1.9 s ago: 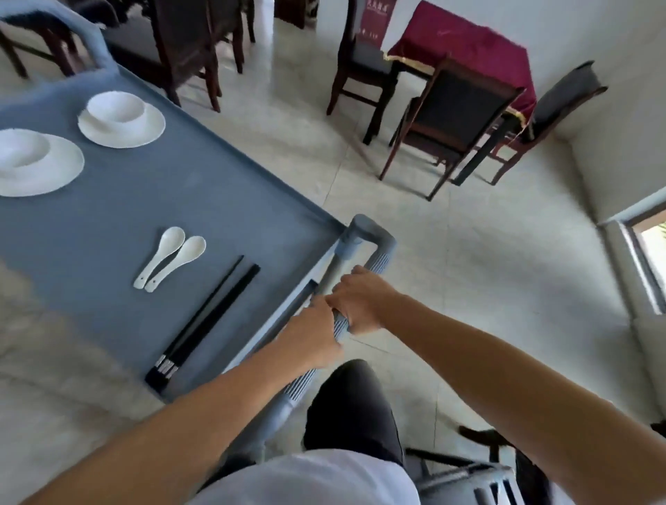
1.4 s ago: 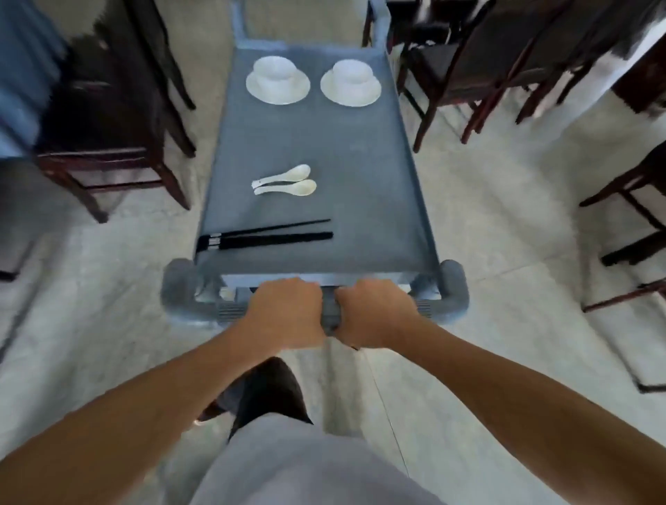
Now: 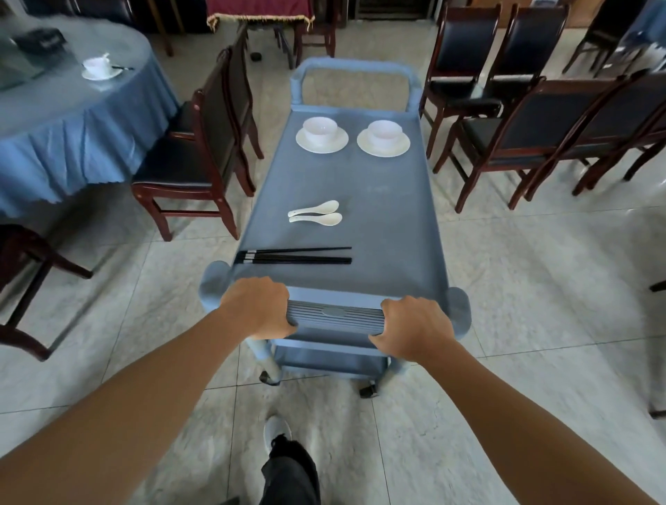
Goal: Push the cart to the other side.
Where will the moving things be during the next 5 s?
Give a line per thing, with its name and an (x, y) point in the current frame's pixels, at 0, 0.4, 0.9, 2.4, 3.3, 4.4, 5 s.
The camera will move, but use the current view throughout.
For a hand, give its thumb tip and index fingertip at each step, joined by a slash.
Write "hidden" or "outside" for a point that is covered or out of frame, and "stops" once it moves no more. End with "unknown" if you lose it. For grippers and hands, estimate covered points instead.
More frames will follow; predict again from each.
blue-gray service cart: (344, 208) (358, 188) (377, 155) (367, 56) (359, 23) outside outside
left hand: (291, 323)/(271, 315) (320, 295)/(296, 287) (356, 250)/(334, 246) (358, 113)/(345, 114) (351, 71)/(341, 69) (360, 34)/(352, 35) (354, 17)/(347, 18)
right hand: (375, 331)/(396, 325) (391, 300)/(409, 294) (420, 250)/(433, 246) (396, 114)/(404, 110) (383, 68)/(389, 64) (382, 32)/(386, 28) (370, 14)/(372, 13)

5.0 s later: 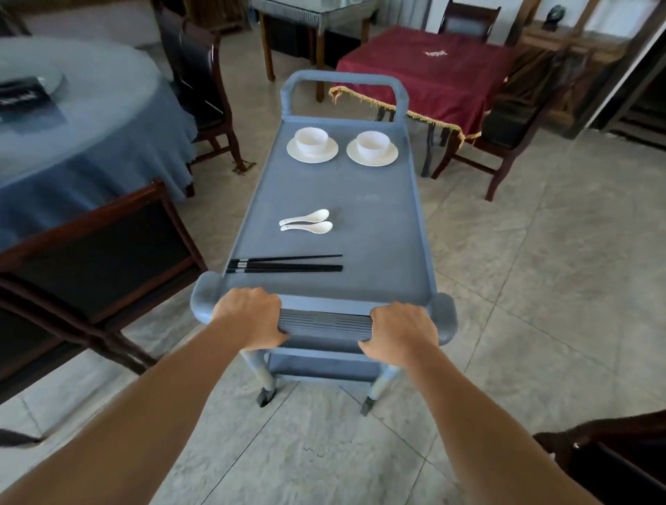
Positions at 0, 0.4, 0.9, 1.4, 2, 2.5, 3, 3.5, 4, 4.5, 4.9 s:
blue-gray service cart: (335, 219) (382, 176) (400, 137) (390, 99) (387, 72) (384, 55) (361, 40) (335, 25) (318, 14) (299, 3) outside
left hand: (286, 332)/(265, 323) (351, 280)/(330, 275) (397, 222)/(377, 221) (402, 166)/(389, 164) (396, 130)/(384, 130) (392, 108)/(379, 113) (372, 86)/(360, 88) (349, 68)/(340, 66) (330, 53)/(321, 53) (312, 38)/(305, 37) (296, 30)/(290, 28)
right hand: (365, 338)/(380, 332) (416, 278)/(427, 272) (444, 217)/(458, 209) (440, 161)/(447, 157) (426, 127)/(435, 119) (417, 107)/(425, 100) (394, 87)/(400, 81) (371, 67)/(375, 61) (350, 51)/(354, 47) (331, 38)/(334, 33) (315, 29)/(318, 26)

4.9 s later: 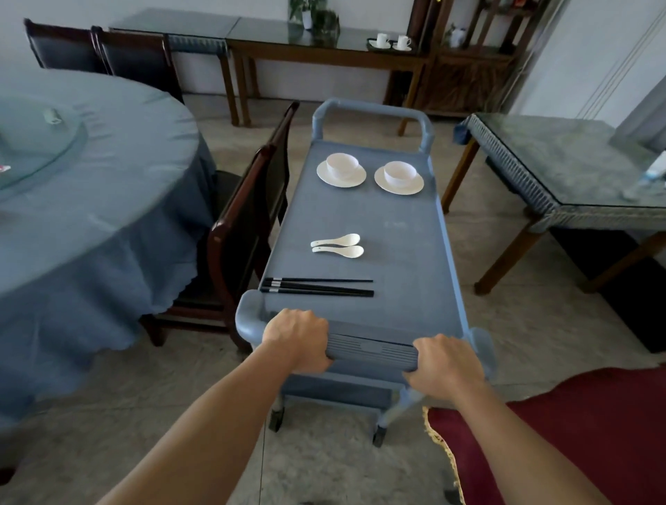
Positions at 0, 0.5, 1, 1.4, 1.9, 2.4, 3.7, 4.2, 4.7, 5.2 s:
blue-gray service cart: (367, 242) (376, 204) (379, 164) (379, 143) (378, 121) (371, 109) (337, 86) (324, 77) (312, 71) (312, 68)
left hand: (330, 355)/(311, 343) (357, 272)/(342, 261) (378, 200)/(362, 196) (384, 164)/(370, 162) (386, 130)/(375, 128) (385, 113)/(378, 109) (390, 80)/(381, 82) (378, 68)/(373, 68) (368, 59)/(363, 60) (373, 54)/(364, 59)
right hand: (406, 371)/(425, 365) (413, 284)/(428, 280) (421, 206)/(432, 205) (419, 170)/(428, 167) (416, 135)/(423, 133) (413, 116)/(419, 115) (403, 79)/(405, 78) (389, 67)/(390, 66) (376, 57)/(375, 57) (378, 53)/(376, 56)

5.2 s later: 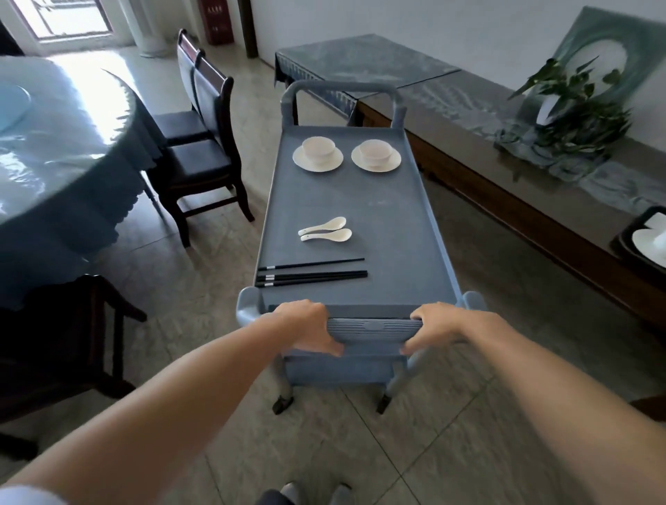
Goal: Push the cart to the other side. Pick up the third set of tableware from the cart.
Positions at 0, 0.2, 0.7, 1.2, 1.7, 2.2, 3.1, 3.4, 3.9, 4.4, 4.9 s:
blue-gray service cart: (354, 221) (331, 171) stops
white bowl and plate: (317, 154) (317, 154) (317, 154) (317, 154) (317, 154) (317, 159) (321, 209) stops
white ceramic spoon: (330, 235) (330, 235) (330, 235) (330, 235) (330, 235) (330, 235) (377, 328) (372, 333) (369, 372) (369, 353) (377, 353)
pair of black chopsticks: (313, 277) (313, 277) (313, 277) (313, 277) (313, 277) (313, 277) (313, 277) (313, 277) (323, 262) (309, 254) (316, 257)
left hand: (347, 350)/(315, 334) (335, 280)/(317, 303) (212, 250)/(211, 254) (220, 199)/(218, 201) (280, 149)/(280, 150) (316, 144)/(318, 150) (318, 191)/(331, 192) stops
right hand: (400, 349)/(416, 339) (357, 280)/(377, 302) (266, 249)/(272, 254) (269, 203)/(274, 210) (315, 179)/(319, 189) (319, 155)/(324, 170) (330, 211)/(317, 220) (319, 238)/(322, 242) (316, 265)/(310, 263) (311, 253)/(307, 254) (328, 258)/(320, 253)

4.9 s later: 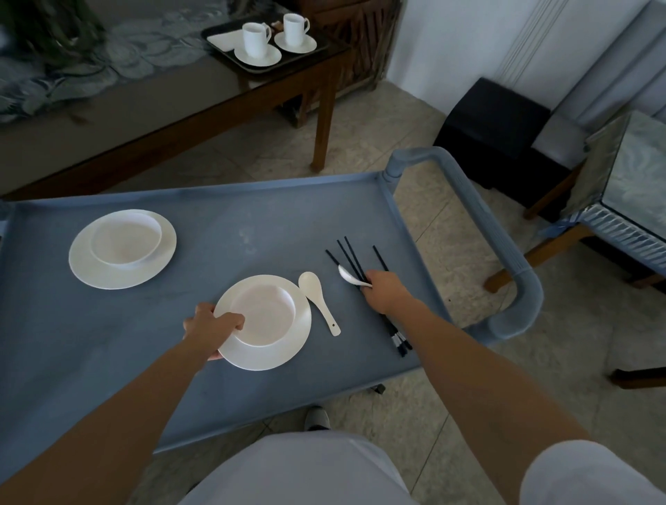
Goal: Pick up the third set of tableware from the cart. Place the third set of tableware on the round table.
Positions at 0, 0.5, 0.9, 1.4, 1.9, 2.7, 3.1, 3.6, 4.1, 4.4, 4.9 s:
white bowl and plate: (262, 321) (263, 320) (263, 324) (148, 311) hidden hidden hidden outside hidden hidden hidden
white ceramic spoon: (353, 277) (300, 258) (293, 289) (188, 253) hidden hidden hidden hidden hidden hidden hidden
pair of black chopsticks: (371, 299) (326, 289) (320, 332) (128, 334) hidden hidden hidden hidden hidden hidden hidden
left hand: (238, 324)/(220, 312) (239, 323)/(221, 314) (239, 331)/(221, 321) (111, 324)/(85, 310) unknown
right hand: (365, 285)/(371, 291) (296, 270)/(309, 285) (275, 320)/(301, 311) (178, 295)/(191, 291) unknown

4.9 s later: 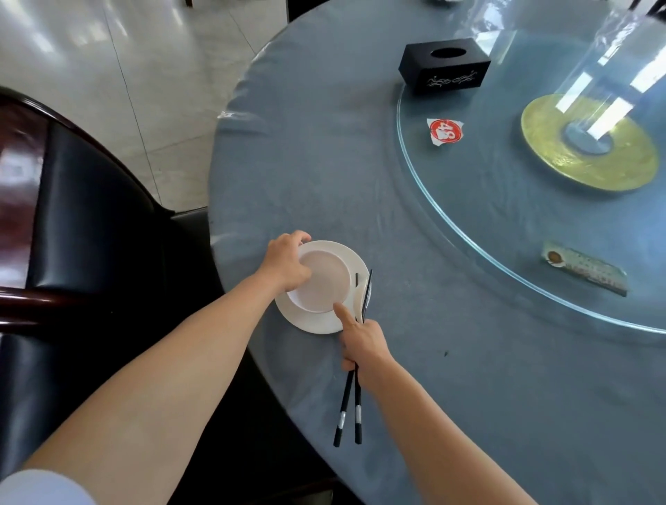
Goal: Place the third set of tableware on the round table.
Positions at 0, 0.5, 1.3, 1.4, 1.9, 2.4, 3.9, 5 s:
white ceramic spoon: (363, 298) (377, 301) (348, 348) (356, 339) (364, 267) (338, 270) (400, 266) (413, 227)
pair of black chopsticks: (356, 358) (366, 358) (289, 390) (277, 369) (272, 289) (276, 291) (355, 309) (381, 300)
left hand: (302, 269)/(305, 240) (312, 245)/(304, 230) (280, 324)/(290, 344) (259, 297)/(271, 322) (288, 270)/(293, 265) (289, 271)/(289, 279) (337, 318)/(338, 323) (358, 341)/(368, 333)
right hand: (334, 305)/(349, 329) (358, 310)/(355, 329) (327, 366)/(309, 368) (343, 357)/(325, 361) (359, 287)/(347, 285) (345, 279)/(355, 292) (411, 282)/(406, 284) (392, 261)/(411, 291)

